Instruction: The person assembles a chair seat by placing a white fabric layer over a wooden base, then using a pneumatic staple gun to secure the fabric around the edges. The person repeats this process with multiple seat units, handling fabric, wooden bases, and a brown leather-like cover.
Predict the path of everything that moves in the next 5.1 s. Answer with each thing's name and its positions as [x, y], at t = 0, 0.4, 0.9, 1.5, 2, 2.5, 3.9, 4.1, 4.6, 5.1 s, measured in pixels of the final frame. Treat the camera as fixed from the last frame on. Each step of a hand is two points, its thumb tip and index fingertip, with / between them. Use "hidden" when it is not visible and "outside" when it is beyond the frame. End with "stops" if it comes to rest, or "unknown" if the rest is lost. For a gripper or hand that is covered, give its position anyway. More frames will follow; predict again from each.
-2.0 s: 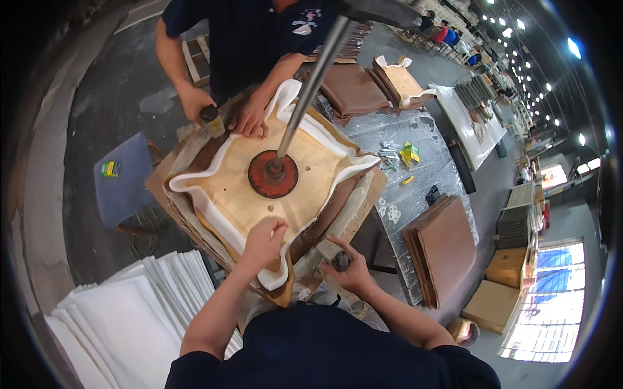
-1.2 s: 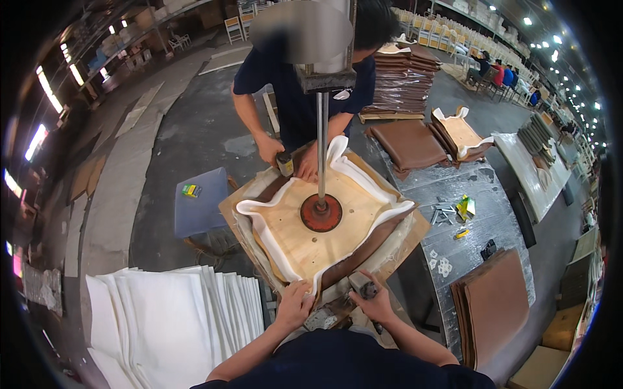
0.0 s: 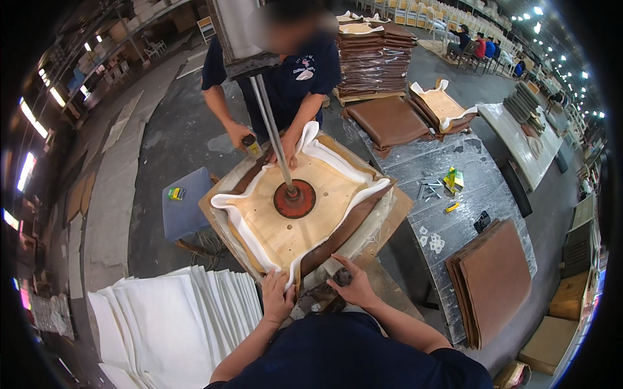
left hand: [294, 286]/[288, 273] [295, 285]/[290, 273] [297, 284]/[291, 273] [297, 284]/[291, 273] [297, 284]/[291, 273] [297, 284]/[291, 274] [300, 289]/[294, 274] [300, 290]/[294, 275] [301, 292]/[294, 276] [277, 279]/[273, 263]

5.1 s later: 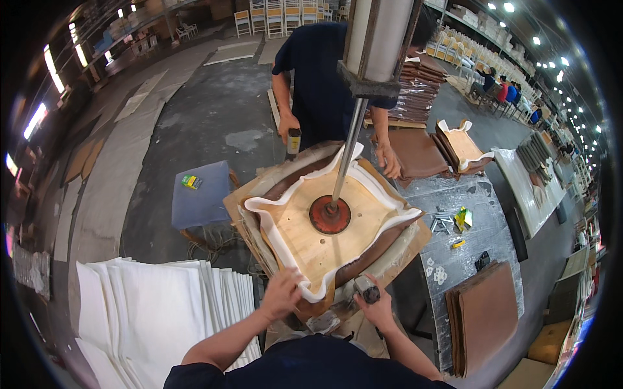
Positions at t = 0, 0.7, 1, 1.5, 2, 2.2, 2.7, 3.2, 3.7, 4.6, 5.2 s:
grey pneumatic staple gun: [367, 291] [414, 261] [403, 291] [405, 277] [407, 270] [409, 266] [400, 249] [396, 248] [396, 247] [374, 268] [369, 268]
left hand: [301, 291]/[300, 274] [294, 286]/[300, 273] [322, 293]/[321, 285] [367, 279]/[364, 271] [382, 264]/[376, 264] [380, 260]/[375, 261] [380, 256]/[376, 258] [381, 254]/[377, 256] [353, 285]/[347, 280] [354, 275]/[350, 275] [354, 276]/[351, 275]
right hand: [355, 296]/[366, 273] [400, 267]/[415, 245] [390, 296]/[399, 277] [392, 282]/[400, 262] [397, 277]/[403, 256] [400, 273]/[401, 261] [391, 258]/[393, 256] [386, 255]/[394, 258] [383, 254]/[392, 254] [361, 275]/[367, 277] [355, 274]/[362, 275]

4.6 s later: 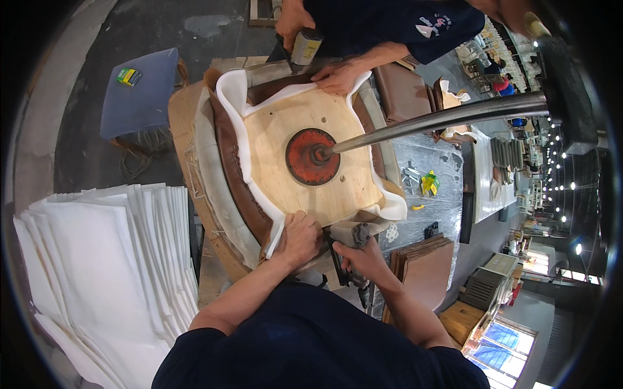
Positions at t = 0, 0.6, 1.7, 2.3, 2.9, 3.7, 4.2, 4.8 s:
grey pneumatic staple gun: [350, 238] [344, 237] [379, 224] [378, 218] [371, 221] [366, 221] [360, 223] [356, 226]
left hand: [321, 234]/[316, 234] [320, 236]/[316, 233] [352, 217]/[353, 202] [350, 217]/[347, 212] [345, 220]/[343, 213] [338, 225]/[335, 213] [333, 224]/[331, 214] [331, 221]/[332, 213]
right hand: [334, 245]/[338, 245] [327, 242]/[333, 241] [366, 229]/[368, 226] [364, 224]/[369, 227] [358, 228]/[362, 227] [353, 229]/[358, 224] [347, 232]/[353, 230] [343, 235]/[349, 232]

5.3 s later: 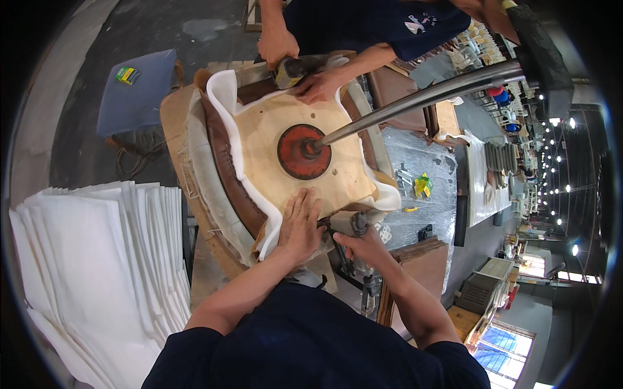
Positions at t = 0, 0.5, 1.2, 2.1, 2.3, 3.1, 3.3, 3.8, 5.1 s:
grey pneumatic staple gun: [349, 228] [347, 223] [387, 245] [386, 233] [388, 229] stops
wooden seat with white padding and brown cover: [304, 156] [304, 156] [315, 159] [321, 156] stops
square seat mold on a board: [290, 169] [290, 169] [295, 164] [285, 159] [285, 159] [290, 158] [293, 159] [297, 164] [348, 160]
brown leather sheet with tan backing: [426, 267] [426, 267] [426, 267] [426, 267] [426, 267] [426, 267] [426, 267] [426, 267] [432, 283]
left hand: [323, 228]/[319, 200] [318, 225]/[319, 198] [323, 260]/[327, 236] [322, 253]/[320, 229] [328, 254]/[326, 229] [325, 246]/[325, 228] [327, 248]/[326, 229] [322, 245]/[330, 230] [328, 251]/[325, 226]
right hand: [335, 234]/[340, 236] [332, 232]/[337, 230] [385, 238]/[388, 238] [395, 225]/[393, 226] [394, 212]/[393, 212] [376, 187]/[382, 180] [377, 188]/[382, 179] [385, 192]/[392, 185] [417, 258]/[416, 260]

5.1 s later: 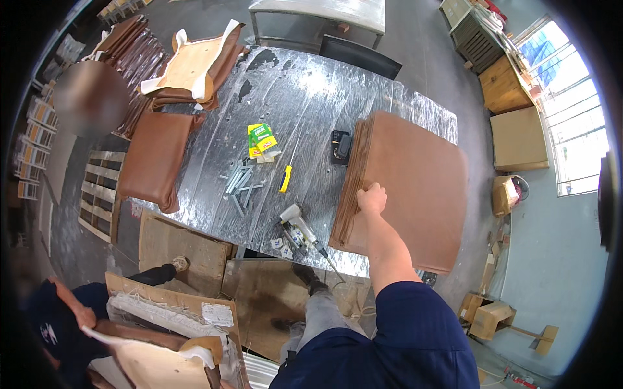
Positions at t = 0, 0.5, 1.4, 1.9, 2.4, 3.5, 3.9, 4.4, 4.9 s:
square seat mold on a board: [175, 336] [184, 354] [181, 362] [180, 366] [180, 365] [253, 370] stops
brown leather sheet with tan backing: [414, 190] [396, 185] [382, 182] [391, 177] [283, 239] outside outside [190, 381] [180, 358]
left hand: [243, 382]/[222, 377] [238, 363]/[209, 362] [213, 318]/[187, 318] [237, 340]/[208, 337] [253, 364]/[227, 361] outside/[231, 388] outside outside outside
right hand: [364, 188]/[370, 186] [386, 179]/[393, 184] [456, 138]/[459, 132] [506, 111]/[497, 98] [542, 115]/[496, 100] unknown

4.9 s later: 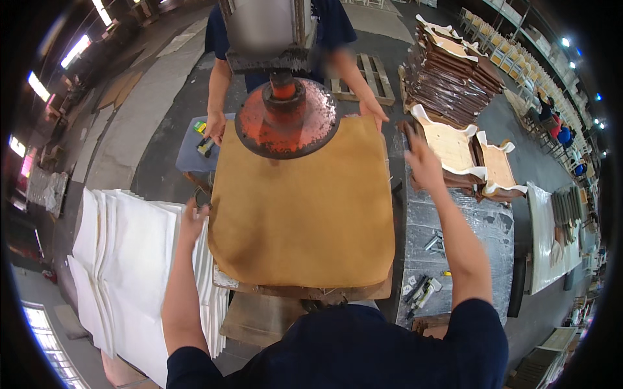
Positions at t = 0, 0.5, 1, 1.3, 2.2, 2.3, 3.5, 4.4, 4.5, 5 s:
brown leather sheet with tan backing: [302, 204] [308, 205] [306, 202] [290, 211] [284, 201] [287, 204] [286, 204] [236, 201] stops
white padding sheet with wooden base: [141, 253] [141, 253] [141, 253] [141, 253] [123, 256] [128, 255] [91, 224] [135, 282] [137, 285] [142, 286]
left hand: [210, 202]/[201, 196] [227, 248]/[227, 252] [229, 261]/[230, 264] [238, 264]/[237, 263] [157, 279]/[153, 270] [164, 280]/[158, 268] [96, 248]/[88, 235] [170, 332]/[168, 324] [174, 331]/[172, 324] [178, 332]/[176, 326]
right hand: [402, 150]/[410, 132] [397, 241]/[399, 244] [401, 235]/[404, 232] [329, 247]/[325, 239] [288, 282]/[291, 277] [288, 282]/[291, 278] [281, 288]/[286, 285] [179, 241]/[177, 233] [165, 259]/[161, 251] [151, 250]/[148, 240]

